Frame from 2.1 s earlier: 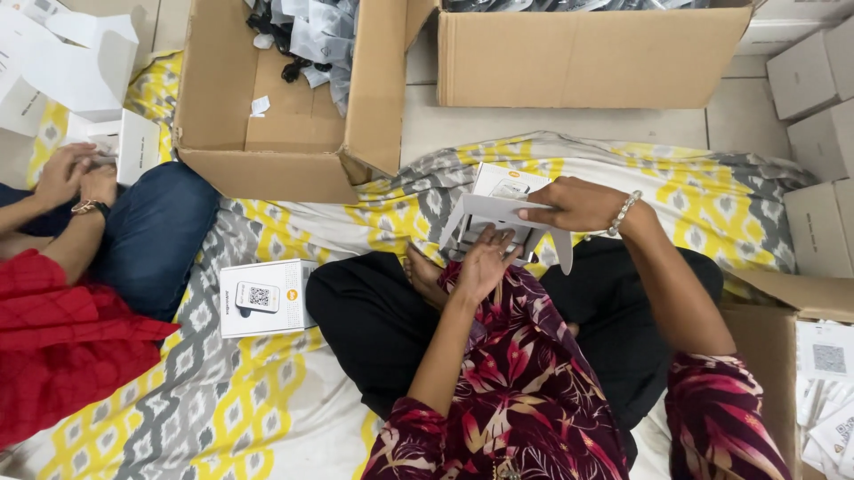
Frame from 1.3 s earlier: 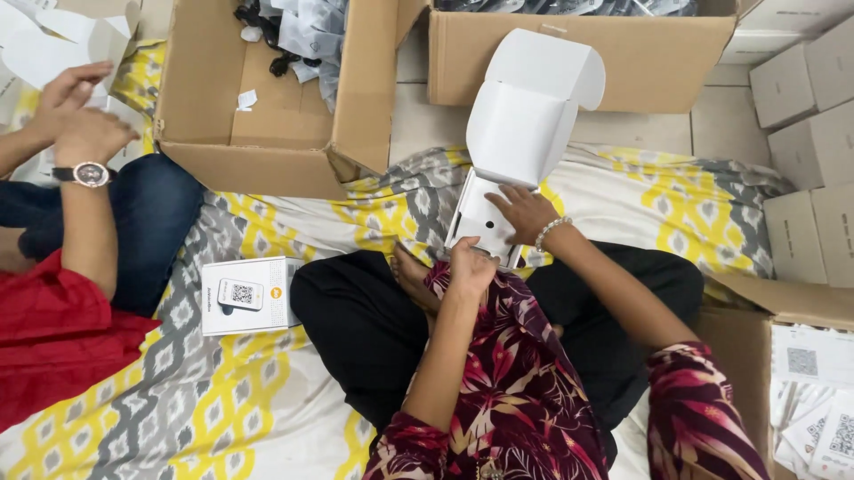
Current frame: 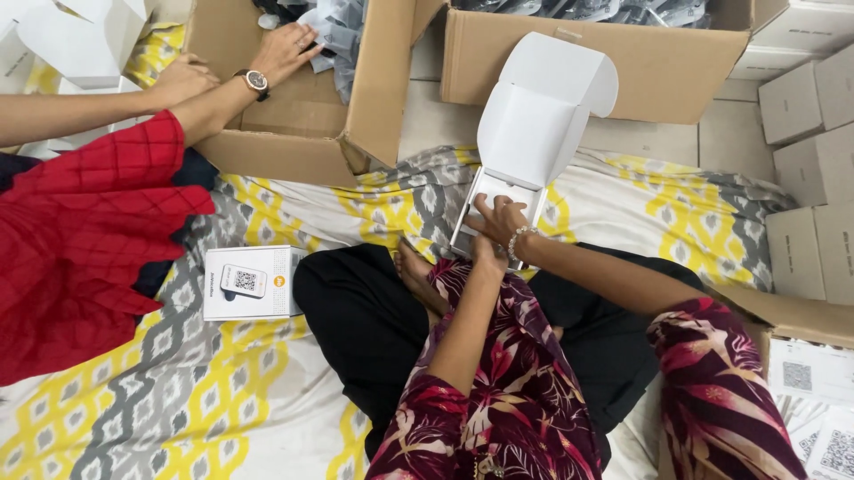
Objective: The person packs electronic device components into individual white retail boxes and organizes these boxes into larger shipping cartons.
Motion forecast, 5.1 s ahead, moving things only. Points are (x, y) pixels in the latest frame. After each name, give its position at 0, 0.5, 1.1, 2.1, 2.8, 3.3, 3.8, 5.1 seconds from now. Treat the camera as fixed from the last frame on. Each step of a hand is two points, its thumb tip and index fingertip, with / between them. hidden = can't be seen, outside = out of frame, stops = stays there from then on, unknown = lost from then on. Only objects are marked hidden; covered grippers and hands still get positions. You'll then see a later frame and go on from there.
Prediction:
white retail box: (500, 213) (505, 210) (503, 213) (503, 212) (499, 217) (476, 217) (478, 211) (481, 211)
left hand: (483, 231)/(495, 222) (462, 236)/(484, 219) (471, 224)/(484, 216) (478, 224)/(490, 220) (476, 234)/(472, 236) (475, 242)/(458, 254) (474, 229)/(471, 227) (480, 237)/(458, 228)
right hand: (503, 238)/(468, 214) (502, 239)/(463, 224) (524, 231)/(474, 208) (487, 229)/(478, 204) (482, 237)/(480, 192) (484, 242)/(454, 203) (476, 234)/(461, 195) (492, 232)/(502, 184)

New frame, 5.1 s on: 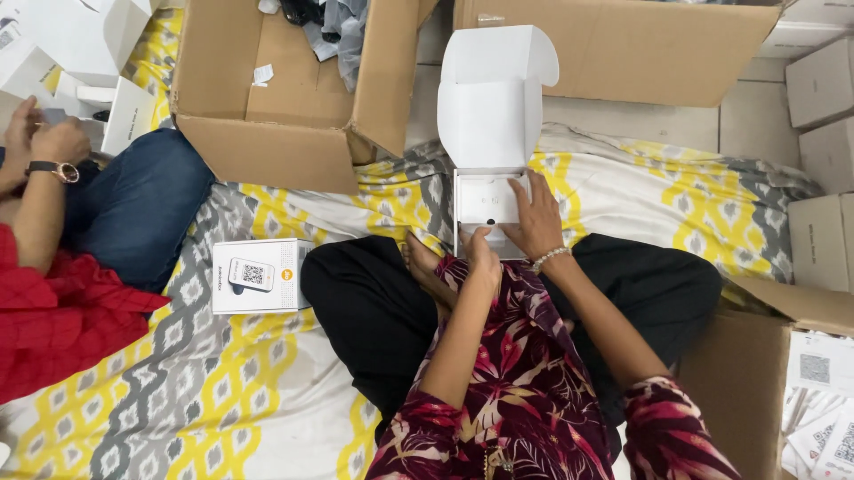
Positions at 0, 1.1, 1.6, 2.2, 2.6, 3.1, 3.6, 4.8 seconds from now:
white retail box: (490, 205) (498, 204) (498, 185) (498, 175) (496, 175) (494, 183) (491, 205) (501, 193)
left hand: (489, 232)/(466, 222) (461, 228)/(483, 166) (459, 193)/(481, 148) (456, 186)/(473, 151) (462, 181)/(470, 150) (458, 199)/(452, 155) (469, 232)/(454, 185) (516, 224)/(521, 185)
right hand: (501, 228)/(512, 178) (528, 230)/(538, 180) (522, 208)/(541, 155) (525, 187)/(538, 138) (526, 174)/(537, 137) (531, 196)/(538, 149) (513, 238)/(540, 184) unknown

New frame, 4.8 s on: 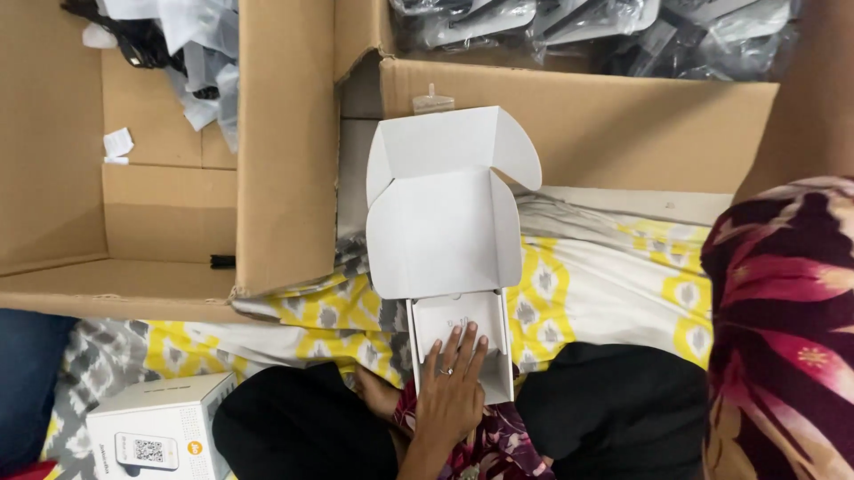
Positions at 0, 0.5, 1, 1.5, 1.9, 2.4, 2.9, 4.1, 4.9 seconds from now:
white retail box: (458, 333) (454, 337) (460, 339) (449, 390) (451, 399) (451, 399) (451, 399) (463, 353) (448, 307)
plastic-wrapped QR device: hidden hidden hidden (547, 341) (482, 416) (460, 407) (465, 357) (467, 343) (441, 308)
left hand: (474, 384)/(479, 338) (473, 386)/(478, 339) (475, 393)/(481, 346) (459, 438)/(443, 419) (465, 459)/(465, 455) outside/(448, 458) (429, 383)/(420, 348) (457, 428)/(457, 351) (511, 426)/(525, 394)

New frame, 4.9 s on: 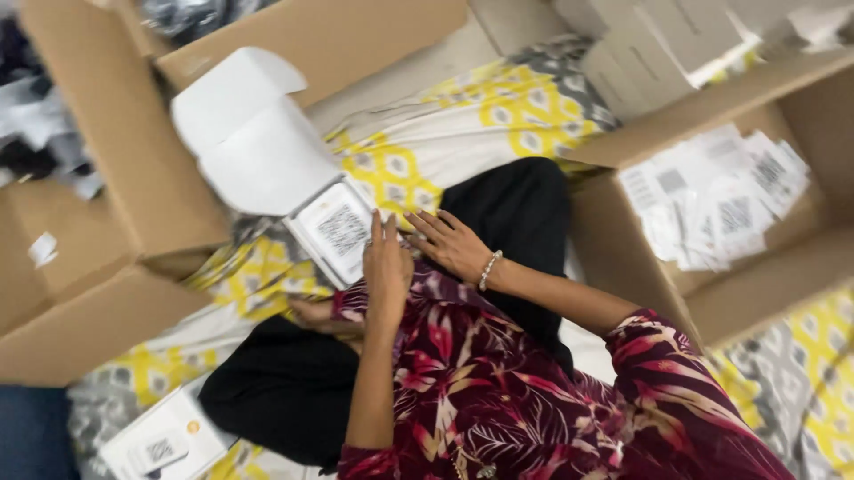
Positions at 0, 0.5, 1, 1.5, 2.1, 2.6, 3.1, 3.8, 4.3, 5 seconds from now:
white retail box: (327, 224) (327, 224) (327, 224) (327, 224) (327, 224) (353, 221) (351, 215) (373, 216) stops
QR code card packet: hidden (743, 229) (740, 224) (824, 124) (354, 219) (345, 238) (366, 248) (366, 248) (366, 248) hidden
left hand: (399, 246)/(388, 213) (558, 264)/(578, 248) (557, 269)/(578, 248) (559, 264)/(573, 246) (353, 248)/(330, 235) (347, 265)/(332, 251) (262, 199)/(221, 193) (335, 251)/(298, 244) (344, 260)/(317, 254) (385, 281)/(329, 258)
right hand: (437, 248)/(414, 226) (735, 238)/(773, 222) (716, 238)/(784, 236) (802, 155)/(831, 138) (374, 229)/(382, 183) (369, 246)/(379, 216) (328, 141)/(336, 132) (389, 204)/(381, 187) (393, 202)/(389, 192) (404, 223)/(401, 203)

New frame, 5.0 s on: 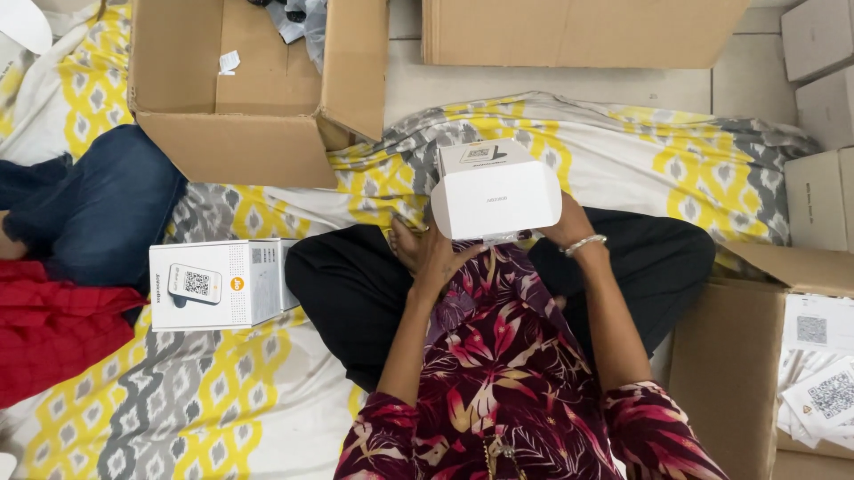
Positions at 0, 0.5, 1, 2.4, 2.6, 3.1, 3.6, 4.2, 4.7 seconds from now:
white retail box: (494, 195) (491, 181) (481, 180) (494, 199) (488, 199) (489, 150) (488, 162) (495, 194) (525, 214)
left hand: (486, 249)/(450, 202) (485, 222)/(447, 198) (465, 211)/(457, 201) (443, 201)/(425, 196) (421, 191)/(443, 177) (460, 145)/(440, 114) (464, 204)/(454, 159) (468, 233)/(471, 192) (504, 257)/(530, 255)
right hand: (530, 210)/(537, 190) (531, 139)/(523, 136) (495, 185)/(502, 182) (528, 189)/(537, 182) (543, 172)/(527, 174) (528, 133)/(536, 136) (511, 197)/(521, 146) (535, 198)/(534, 172) (580, 227)/(557, 227)

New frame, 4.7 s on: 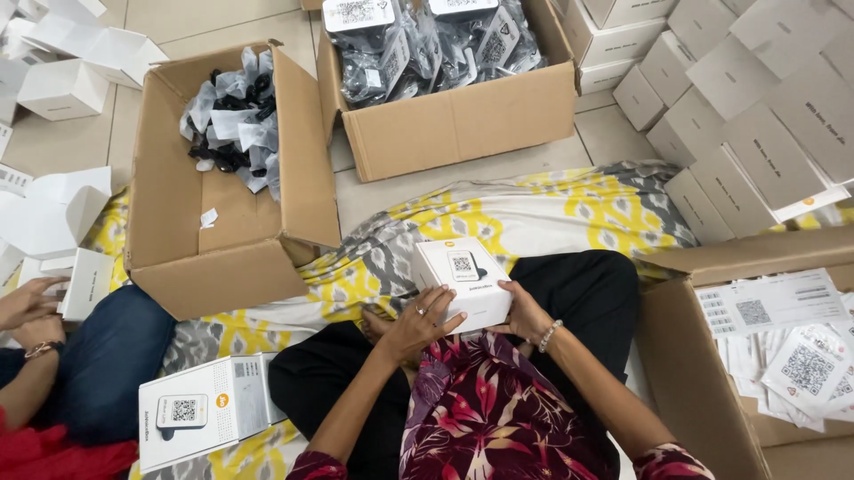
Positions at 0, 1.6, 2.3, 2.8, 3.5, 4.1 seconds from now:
white retail box: (195, 412) (195, 412) (195, 412) (201, 404) (212, 381) (416, 231)
left hand: (448, 323)/(464, 313) (499, 315)/(493, 309) (491, 302)/(482, 297) (286, 377)/(266, 353) (143, 413)/(147, 422) (391, 270)/(369, 270)

